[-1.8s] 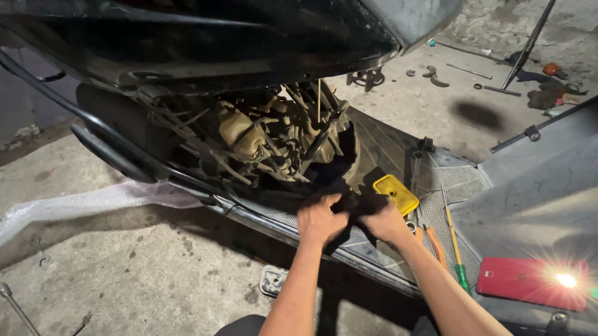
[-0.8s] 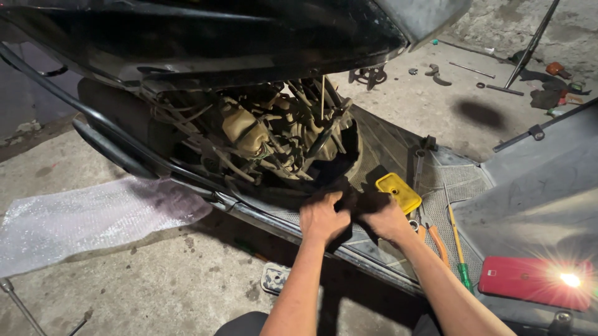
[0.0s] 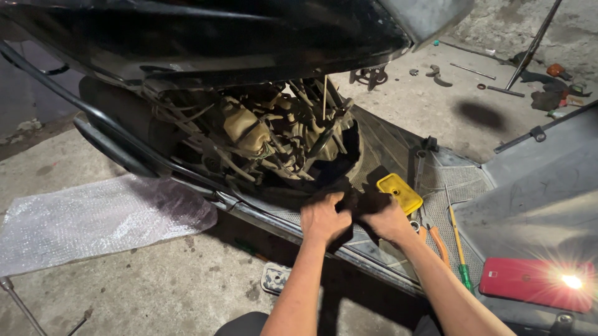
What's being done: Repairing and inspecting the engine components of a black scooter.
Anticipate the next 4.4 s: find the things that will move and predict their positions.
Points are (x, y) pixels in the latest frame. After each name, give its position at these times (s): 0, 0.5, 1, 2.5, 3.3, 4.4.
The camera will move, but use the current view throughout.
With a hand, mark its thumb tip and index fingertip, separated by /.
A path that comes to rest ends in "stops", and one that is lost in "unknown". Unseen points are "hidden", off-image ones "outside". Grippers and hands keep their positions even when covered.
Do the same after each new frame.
spark plug: hidden hidden hidden hidden (344, 130) (328, 152)
left hand: (345, 211)/(338, 192) (348, 212)/(339, 194) (329, 178)/(322, 173) (328, 137)/(314, 126) (354, 139)/(347, 127) (336, 194)/(327, 150)
right hand: (359, 216)/(358, 204) (357, 218)/(358, 204) (346, 198)/(345, 194) (338, 223)/(355, 226) (329, 226)/(340, 195) (247, 225)/(246, 210)

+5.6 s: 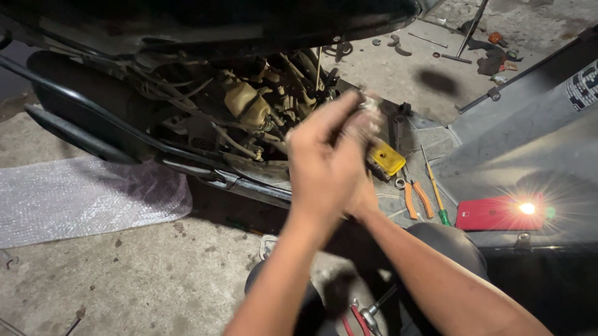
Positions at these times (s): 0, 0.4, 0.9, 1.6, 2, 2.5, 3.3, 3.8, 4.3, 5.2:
spark plug: (367, 105) hidden hidden hidden hidden hidden hidden hidden hidden (347, 163)
left hand: (365, 118)/(367, 97) (319, 93)/(310, 82) (315, 102)/(300, 86) (323, 106)/(310, 90) (329, 111)/(313, 99) (328, 112)/(320, 100) (338, 176)/(333, 155) (339, 177)/(330, 154) (337, 175)/(329, 153) (353, 172)/(341, 158)
right hand: (333, 188)/(348, 175) (336, 178)/(349, 155) (351, 165)/(361, 147) (321, 104)/(319, 97) (327, 102)/(322, 93) (324, 107)/(322, 95) (351, 172)/(350, 162) (348, 164)/(347, 163) (347, 164)/(345, 164) (449, 141)/(458, 130)

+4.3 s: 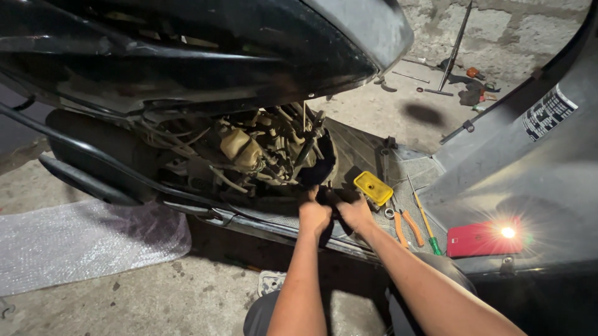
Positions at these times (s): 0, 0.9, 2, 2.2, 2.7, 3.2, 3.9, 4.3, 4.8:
left hand: (325, 205)/(315, 185) (337, 201)/(326, 189) (335, 204)/(317, 189) (336, 203)/(323, 193) (335, 200)/(318, 186) (335, 201)/(319, 184) (337, 203)/(326, 193) (330, 198)/(325, 185) (334, 200)/(319, 185)
right hand: (330, 195)/(329, 194) (419, 168)/(427, 158) (421, 179)/(441, 182) (420, 179)/(439, 183) (416, 184)/(440, 184) stops

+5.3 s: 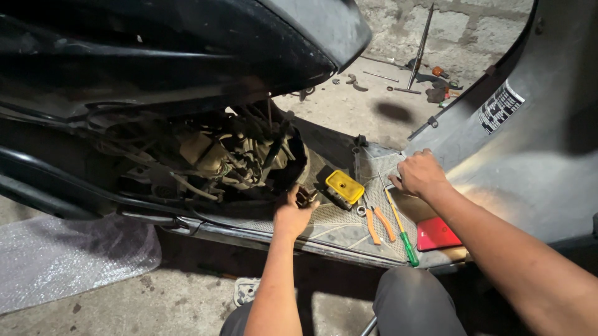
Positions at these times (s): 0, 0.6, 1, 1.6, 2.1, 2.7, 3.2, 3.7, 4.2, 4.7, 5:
left hand: (318, 203)/(292, 183) (313, 201)/(297, 190) (309, 194)/(299, 186) (308, 197)/(300, 186) (313, 199)/(297, 185) (316, 201)/(294, 185) (313, 198)/(299, 189) (311, 198)/(299, 189) (316, 201)/(294, 188) (313, 203)/(294, 189) (319, 205)/(296, 190)

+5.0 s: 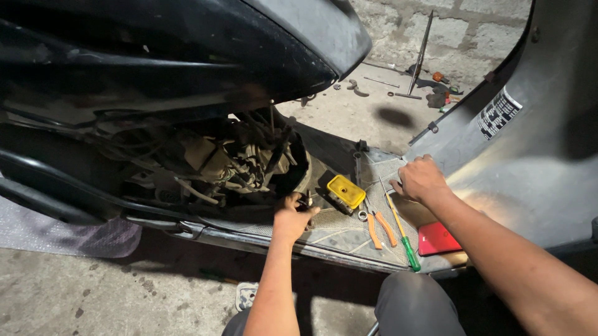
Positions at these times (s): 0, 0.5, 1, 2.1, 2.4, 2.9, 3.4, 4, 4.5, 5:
spark plug: (307, 201) (309, 201) (308, 200) (306, 203) (308, 201) (318, 214) stops
left hand: (319, 209)/(296, 194) (321, 211)/(294, 193) (320, 209)/(293, 192) (311, 208)/(298, 196) (308, 209)/(298, 195) (318, 212)/(310, 205) (314, 209)/(304, 204) (312, 203)/(306, 198) (328, 220)/(310, 196) (330, 222)/(312, 197)
right hand: (392, 183)/(412, 185) (391, 182)/(411, 184) (391, 182)/(411, 185) (411, 181)/(420, 179) (404, 186)/(419, 181) stops

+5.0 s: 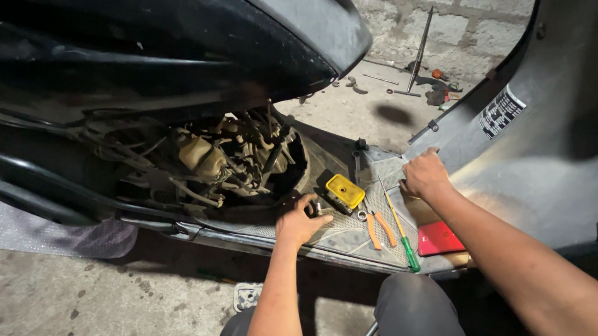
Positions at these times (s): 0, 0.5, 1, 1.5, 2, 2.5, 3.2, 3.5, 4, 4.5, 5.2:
spark plug: hidden hidden hidden hidden hidden hidden (383, 166) (380, 179) (396, 202) (378, 210) (378, 209)
left hand: (331, 220)/(312, 195) (331, 219)/(312, 195) (331, 218)/(310, 193) (318, 204)/(315, 199) (325, 207)/(318, 194) (327, 209)/(319, 199) (330, 210)/(321, 206) stops
right hand: (401, 183)/(416, 177) (402, 183)/(417, 177) (401, 183)/(415, 176) (370, 182)/(377, 178) (370, 191)/(366, 190) (386, 202)/(396, 197) (390, 154)/(391, 154) (383, 167)/(383, 168) (393, 186)/(397, 182) (377, 205)/(374, 185) (364, 204)/(372, 190)

